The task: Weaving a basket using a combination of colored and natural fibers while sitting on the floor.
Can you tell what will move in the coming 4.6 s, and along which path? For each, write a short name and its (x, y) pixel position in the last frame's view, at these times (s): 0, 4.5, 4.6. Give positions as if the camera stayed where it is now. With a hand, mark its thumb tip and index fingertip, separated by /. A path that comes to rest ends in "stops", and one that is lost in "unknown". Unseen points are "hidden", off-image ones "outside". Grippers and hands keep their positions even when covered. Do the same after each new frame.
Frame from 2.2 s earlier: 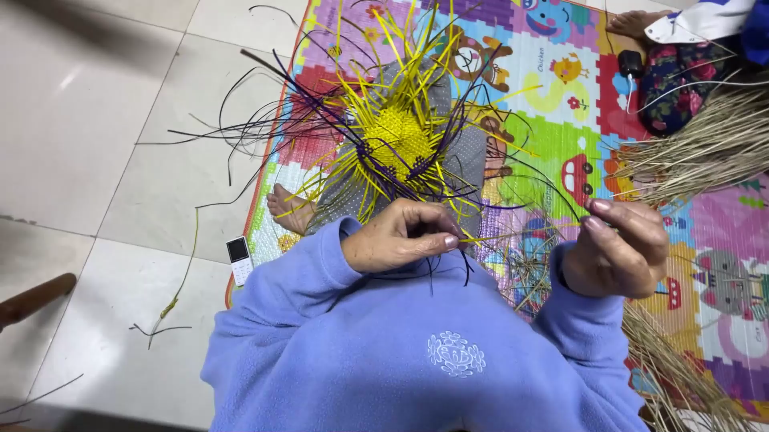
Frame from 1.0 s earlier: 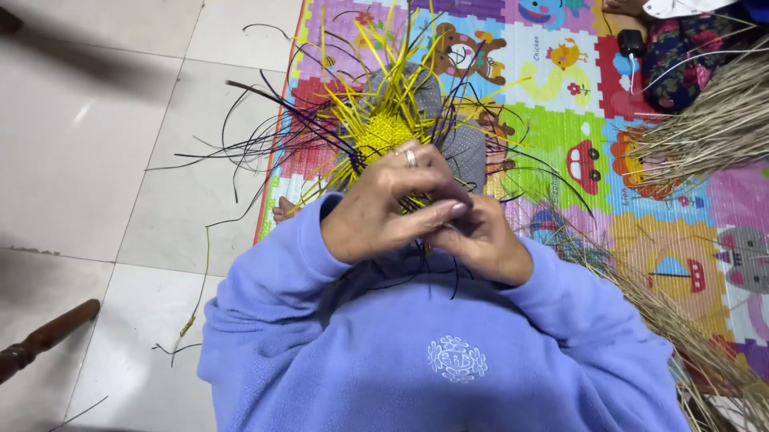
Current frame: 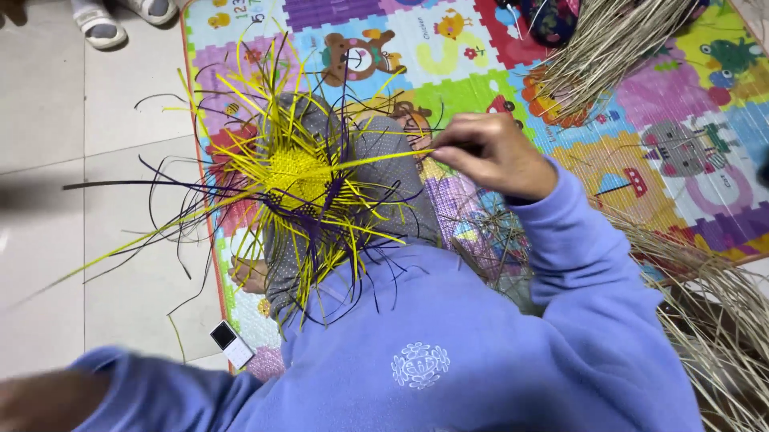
long yellow fiber strip: (270, 186) (318, 41) (315, 43)
left hand: (26, 301)/outside outside outside
right hand: (435, 152)/(430, 152) (492, 127)/(485, 125) (495, 126)/(488, 124)

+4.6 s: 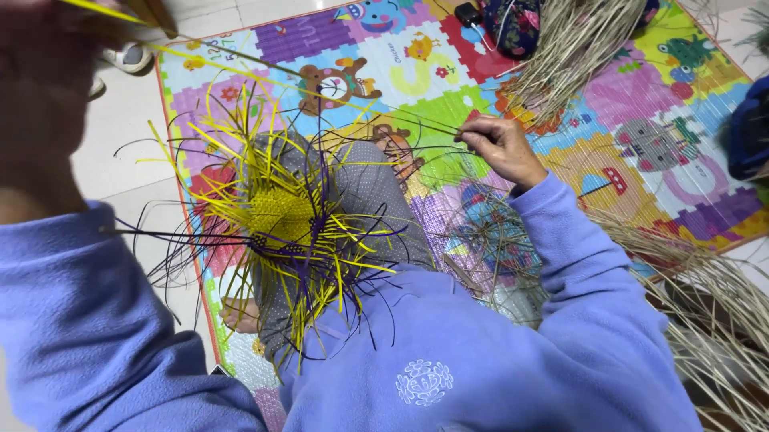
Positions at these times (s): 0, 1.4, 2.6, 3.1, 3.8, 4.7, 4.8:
yellow and purple woven basket: (280, 216) (280, 216) (280, 216) (280, 216) (280, 216) (282, 230) (290, 229)
long yellow fiber strip: (274, 74) (280, 161) (334, 258) (302, 303) (316, 253) (296, 254) (310, 276)
thin yellow-green fiber offcut: hidden hidden (62, 394) (69, 415) stops
left hand: (34, 15)/outside (364, 274)/(367, 266) (163, 345)/(155, 340) (290, 334)/(287, 335) (267, 309)/(271, 307) (192, 294)/(207, 280) (198, 292)/(213, 279)
right hand: (463, 137)/(456, 135) (357, 261)/(373, 258) (331, 310)/(317, 308) (323, 292)/(314, 296) (310, 309)/(295, 280) (250, 279)/(240, 285) (254, 297)/(248, 301)

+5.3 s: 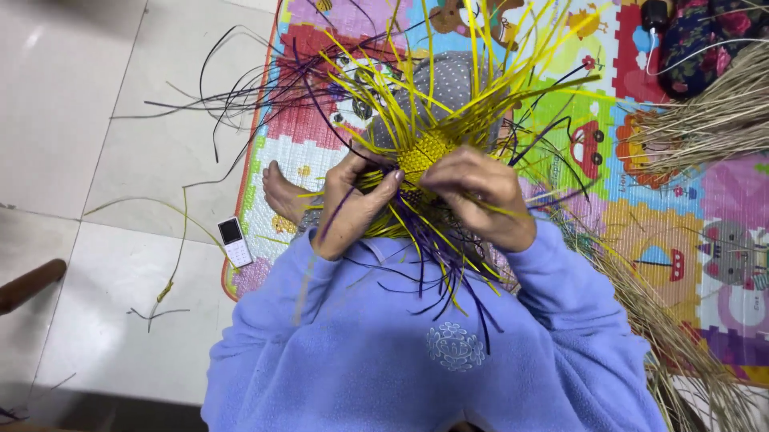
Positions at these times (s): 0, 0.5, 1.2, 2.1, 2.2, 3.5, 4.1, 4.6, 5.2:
yellow and purple woven basket: (423, 162) (432, 170) (434, 171) (439, 170) (438, 170) (444, 155) (453, 152) (448, 154) (444, 152)
long yellow fiber strip: (499, 210) (587, 221) (548, 231) (516, 237) (515, 237) (421, 85) hidden hidden hidden
left hand: (401, 180)/(392, 167) (416, 169)/(403, 151) (420, 169)/(407, 152) (416, 168)/(406, 161) (415, 167)/(404, 162) (410, 149)/(403, 168) (425, 161)/(428, 173) (422, 161)/(426, 167) (421, 155)/(424, 159)
right hand: (436, 185)/(424, 185) (434, 135)/(427, 135) (428, 135)/(421, 139) (426, 133)/(420, 131) (427, 137)/(421, 136) (427, 45)/(435, 27) (438, 183)/(436, 180) (434, 187)/(432, 184) (436, 196)/(435, 192)

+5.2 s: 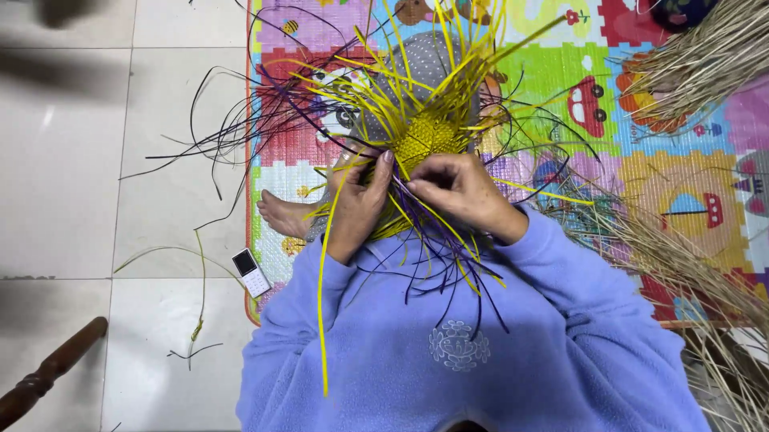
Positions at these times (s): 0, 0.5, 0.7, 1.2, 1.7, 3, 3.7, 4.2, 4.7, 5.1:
yellow and purple woven basket: (427, 146) (423, 163) (423, 167) (419, 172) (420, 174) (418, 174) (419, 172) (426, 159) (417, 167) (415, 171)
left hand: (389, 155)/(394, 158) (388, 151)/(389, 157) (392, 154)/(393, 154) (390, 158)/(390, 158) (394, 168)/(389, 157) (395, 174)/(381, 164) (395, 173)/(384, 159) (351, 212)/(346, 197) (381, 172)/(380, 165) (377, 173)/(378, 168)
right hand: (417, 192)/(415, 188) (418, 140)/(408, 126) (395, 144)/(386, 130) (403, 148)/(402, 143) (401, 155)/(402, 151) (397, 156)/(410, 152) (403, 151)/(412, 151) (405, 142)/(398, 142) (390, 157)/(396, 159) (385, 164)/(390, 161)

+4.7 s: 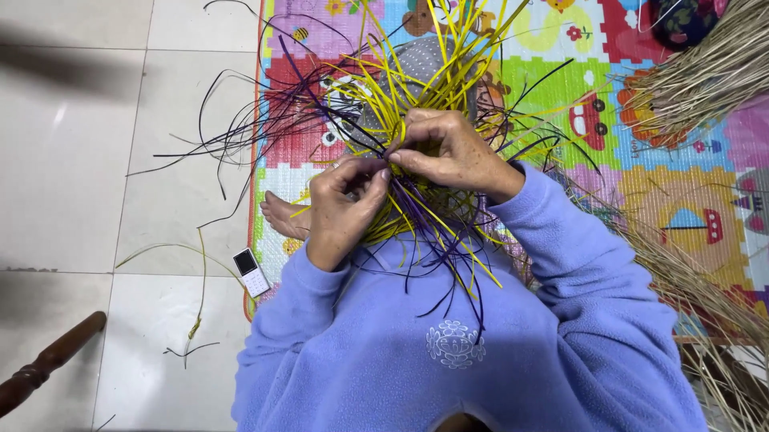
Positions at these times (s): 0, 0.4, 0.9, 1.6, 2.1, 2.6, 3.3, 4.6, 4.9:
left hand: (385, 174)/(384, 167) (381, 175)/(382, 170) (349, 169)/(353, 174) (355, 174)/(357, 175) (379, 174)/(366, 176) (386, 182)/(378, 180) (388, 182)/(377, 180) (392, 182)/(383, 174) (392, 179)/(383, 171)

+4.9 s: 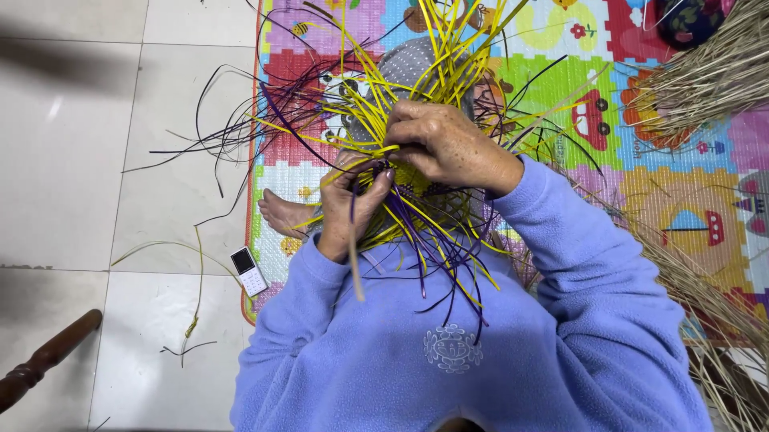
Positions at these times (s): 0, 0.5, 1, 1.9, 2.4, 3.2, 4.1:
yellow and purple woven basket: (418, 174) (416, 174) (416, 173) (417, 168) (415, 146) (409, 148) (404, 156)
left hand: (393, 176)/(385, 168) (394, 176)/(384, 170) (392, 173)/(383, 167) (391, 170)/(383, 166) (386, 170)/(384, 164) (376, 165)/(370, 166) (371, 155)/(367, 151)
right hand: (391, 153)/(395, 152) (391, 156)/(403, 154) (395, 151)/(395, 149) (392, 149)/(394, 145) (386, 159)/(390, 160) (403, 198)/(418, 205) (384, 144)/(375, 148)

